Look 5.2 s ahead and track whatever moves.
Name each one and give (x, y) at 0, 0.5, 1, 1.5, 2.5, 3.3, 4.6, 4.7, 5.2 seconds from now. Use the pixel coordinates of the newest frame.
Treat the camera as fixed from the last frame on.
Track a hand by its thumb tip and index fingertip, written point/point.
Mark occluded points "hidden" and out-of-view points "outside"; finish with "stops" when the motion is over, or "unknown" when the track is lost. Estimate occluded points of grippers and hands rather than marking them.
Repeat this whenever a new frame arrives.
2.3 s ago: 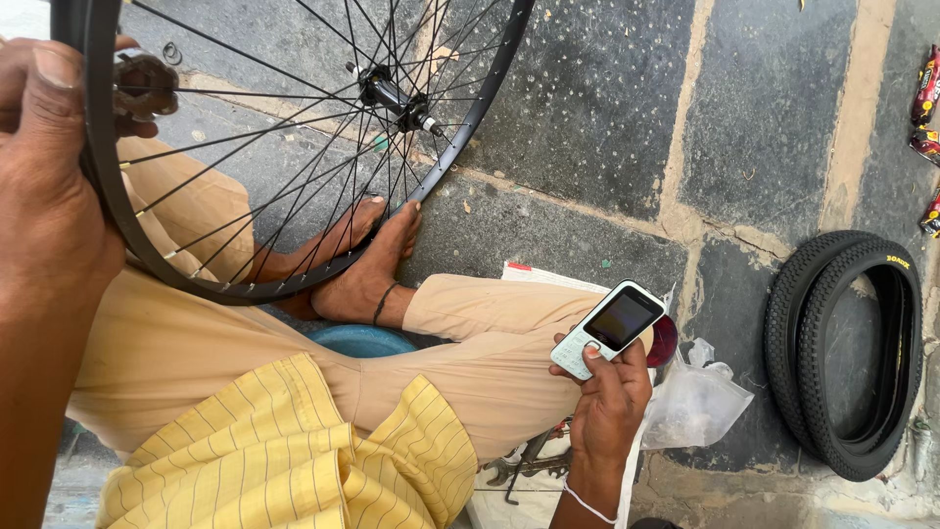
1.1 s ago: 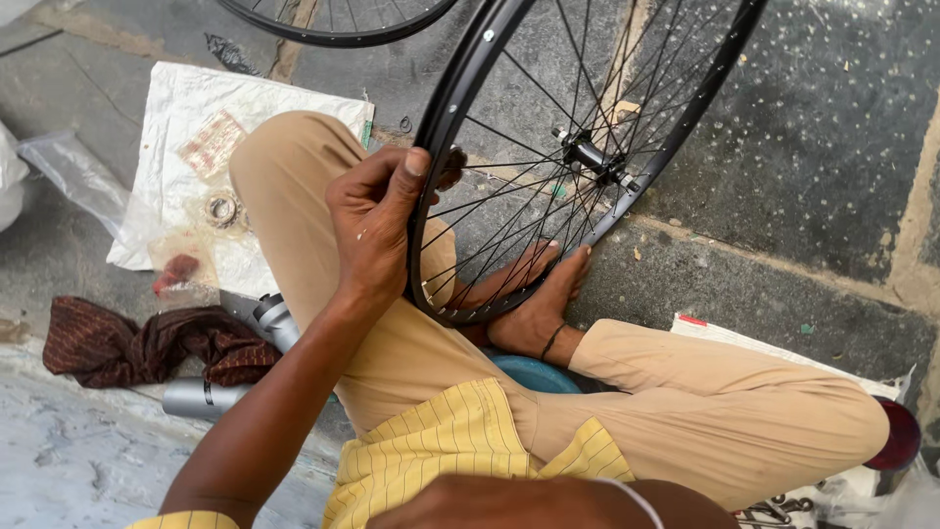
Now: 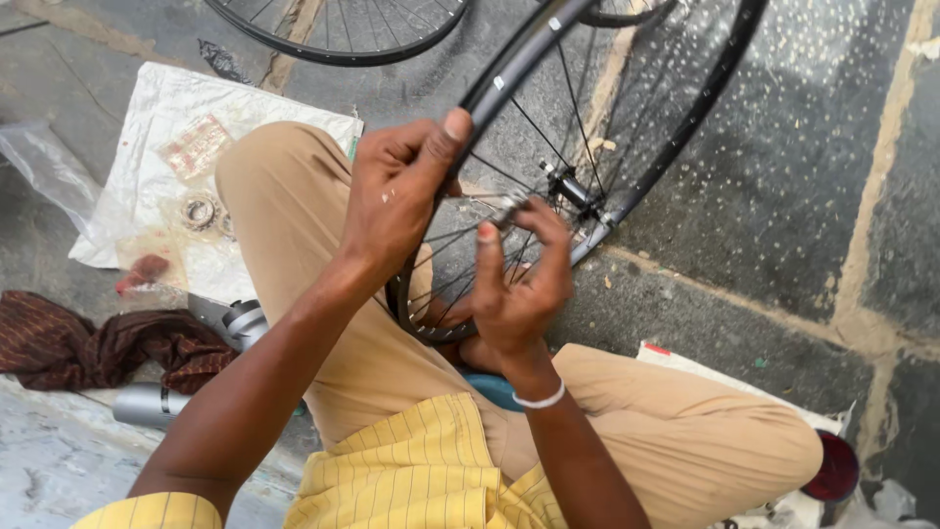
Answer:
round metal spoke wrench: (508, 213) (478, 243) (465, 248) (456, 247) (450, 242) (458, 244) (456, 238) stops
left hand: (448, 126)/(438, 187) (434, 229)/(434, 230) (424, 234)/(437, 233) (425, 234)/(434, 228) (421, 230)/(435, 233) (425, 231)/(428, 246) (424, 232)/(448, 231) stops
right hand: (484, 227)/(519, 211) (474, 258)/(481, 220) (458, 259)/(467, 221) (462, 261)/(464, 226) (439, 269)/(456, 226) (465, 274)/(445, 223) (450, 264)/(457, 245) (450, 265)/(455, 245) (450, 268)/(465, 216)

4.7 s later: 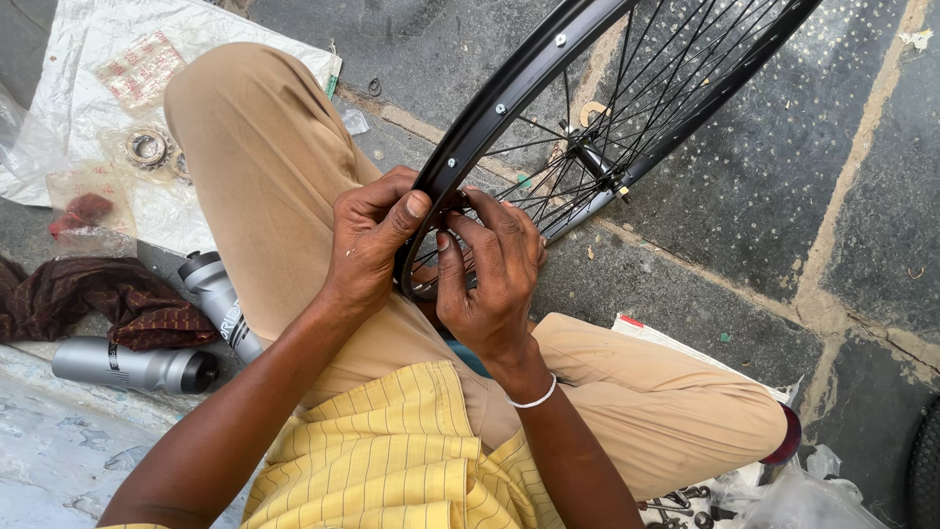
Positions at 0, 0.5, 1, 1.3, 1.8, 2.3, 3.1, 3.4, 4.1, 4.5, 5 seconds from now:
black spoked bicycle wheel: (592, 163) (594, 164) (601, 169) (606, 172) (605, 170) (604, 174) (605, 176) stops
round metal spoke wrench: (452, 207) (449, 209) (453, 216) (454, 226) (448, 217) (445, 216) (447, 224) (460, 218) (463, 220) (451, 223) (491, 215)
left hand: (422, 202)/(446, 200) (419, 201)/(439, 202) (423, 199)/(437, 196) (432, 208)/(443, 205) (419, 203)/(423, 200) (419, 203)/(426, 204) (416, 208)/(418, 205) (421, 215)/(435, 213) (426, 212)/(428, 197) (421, 212)/(425, 208) (437, 174)/(440, 147)
right hand: (444, 237)/(453, 217) (446, 241)/(467, 185) (454, 226)/(470, 212) (455, 231)/(470, 215) (451, 227)/(462, 204) (439, 238)/(452, 217) (452, 221)/(463, 202) (453, 242)/(469, 215) (465, 226)/(484, 207) (441, 252)/(451, 204) (474, 233)/(487, 223)

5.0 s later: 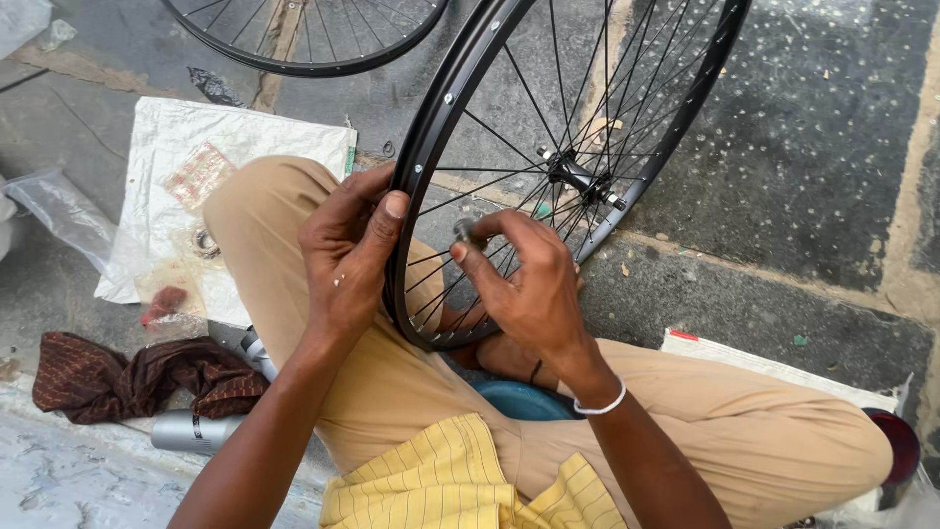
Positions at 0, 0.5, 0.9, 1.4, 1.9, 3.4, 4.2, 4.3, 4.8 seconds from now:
black spoked bicycle wheel: (577, 176) (582, 183) (586, 192) (588, 192) (592, 198) (593, 188) stops
round metal spoke wrench: (468, 234) (418, 231) (421, 242) (418, 241) (428, 252) (428, 238) (436, 234) (455, 231) (432, 254)
left hand: (393, 208)/(398, 180) (377, 228)/(384, 217) (379, 233)/(387, 235) (379, 235)/(389, 250) (400, 241)/(411, 236) (386, 241)/(402, 256) (403, 237)/(415, 231) (400, 236)/(405, 220) (401, 238)/(406, 239)
right hand: (452, 255)/(467, 241) (423, 270)/(420, 203) (425, 262)/(422, 219) (424, 272)/(416, 222) (427, 262)/(447, 251) (430, 261)/(444, 233) (423, 263)/(453, 238) (439, 251)/(464, 213) (431, 249)/(442, 233)

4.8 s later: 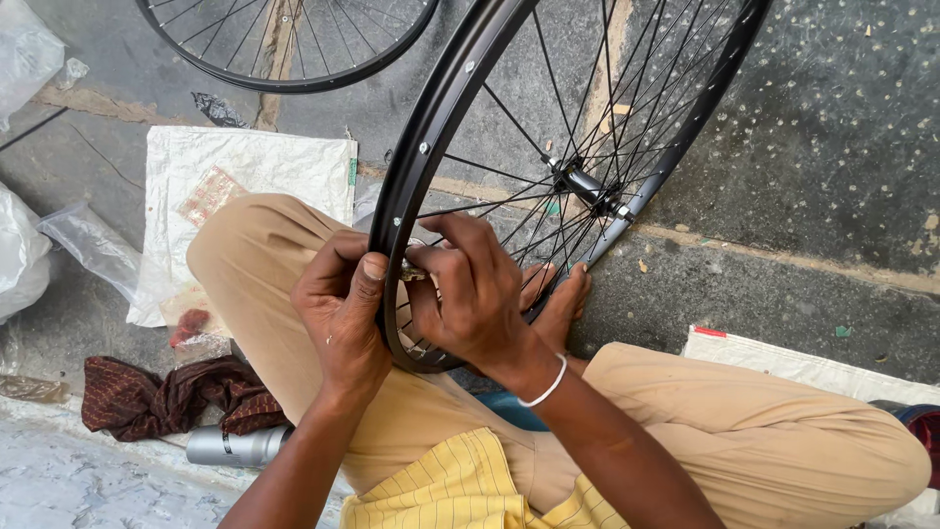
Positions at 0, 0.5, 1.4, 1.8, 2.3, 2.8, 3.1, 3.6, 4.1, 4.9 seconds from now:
black spoked bicycle wheel: (585, 187) (574, 182) (570, 159) (580, 159) (580, 163) (569, 168) (583, 161) (589, 168) (584, 151) (596, 164)
round metal spoke wrench: (413, 269) (478, 213) (415, 239) (420, 237) (420, 238) (413, 242) (408, 240) (429, 244) (409, 235) (437, 274)
left hand: (378, 255)/(389, 252) (387, 215)/(401, 254) (368, 227)/(381, 226) (376, 225)/(392, 225) (376, 225)/(393, 229) (374, 235)/(396, 217) (377, 226)/(395, 207) (387, 239)/(405, 218) (378, 227)/(395, 235) (377, 222)/(404, 244)
right hand: (414, 263)/(420, 247) (456, 248)/(482, 213) (415, 256)/(417, 212) (430, 250)/(431, 201) (415, 262)/(414, 231) (424, 256)/(435, 225) (424, 256)/(432, 238) (428, 249)/(438, 229) (412, 246)/(422, 222) (439, 277)/(439, 270)

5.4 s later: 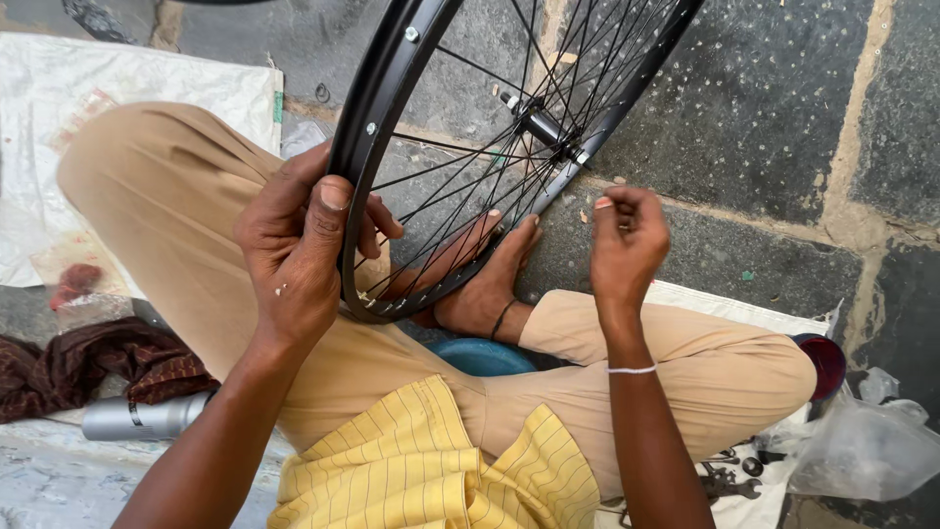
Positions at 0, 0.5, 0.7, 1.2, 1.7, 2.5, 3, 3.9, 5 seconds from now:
black spoked bicycle wheel: (543, 128) (520, 137) (522, 118) (641, 102) (588, 83) (555, 144) stops
round metal spoke wrench: hidden hidden hidden hidden (447, 320) (420, 206) (404, 210) (374, 188) (379, 185)
left hand: (336, 189)/(355, 142) (347, 242)/(368, 194) (406, 207)/(427, 150) outside outside (351, 200)/(370, 180) (335, 181)/(365, 172) (323, 184)/(324, 172) (327, 185)/(337, 192)
right hand: (589, 201)/(595, 196) (503, 264)/(513, 260) (502, 269)/(511, 266) (476, 271)/(481, 253) (451, 327)/(446, 312) (412, 240)/(423, 213) (395, 244)/(416, 211) (389, 235)/(374, 174) (376, 205)/(386, 169)

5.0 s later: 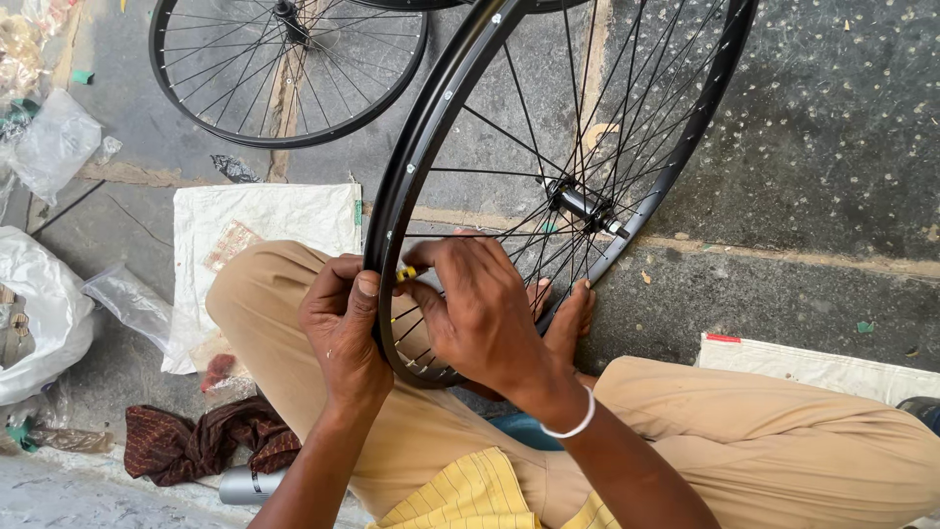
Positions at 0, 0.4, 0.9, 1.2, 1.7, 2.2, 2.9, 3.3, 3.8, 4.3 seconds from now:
round metal spoke wrench: (410, 272) (415, 280) (411, 271) (410, 268) (414, 273) (424, 267) (510, 268) (425, 308) (420, 304) (424, 314)
left hand: (367, 276)/(381, 279) (371, 267)/(390, 255) (374, 275)/(398, 259) (371, 263)/(390, 264) (373, 271)/(396, 257) (385, 284)/(411, 268) (404, 233)/(411, 274) (392, 294)/(397, 322) (381, 295)/(397, 298) (382, 298)/(397, 303)
right hand: (409, 289)/(413, 258) (411, 285)/(420, 271) (413, 287)/(429, 272) (409, 283)/(424, 275) (412, 287)/(426, 275) (418, 285)/(433, 272) (477, 281)/(508, 251) (427, 333)/(425, 296) (426, 331)/(433, 295) (428, 329)/(433, 276)

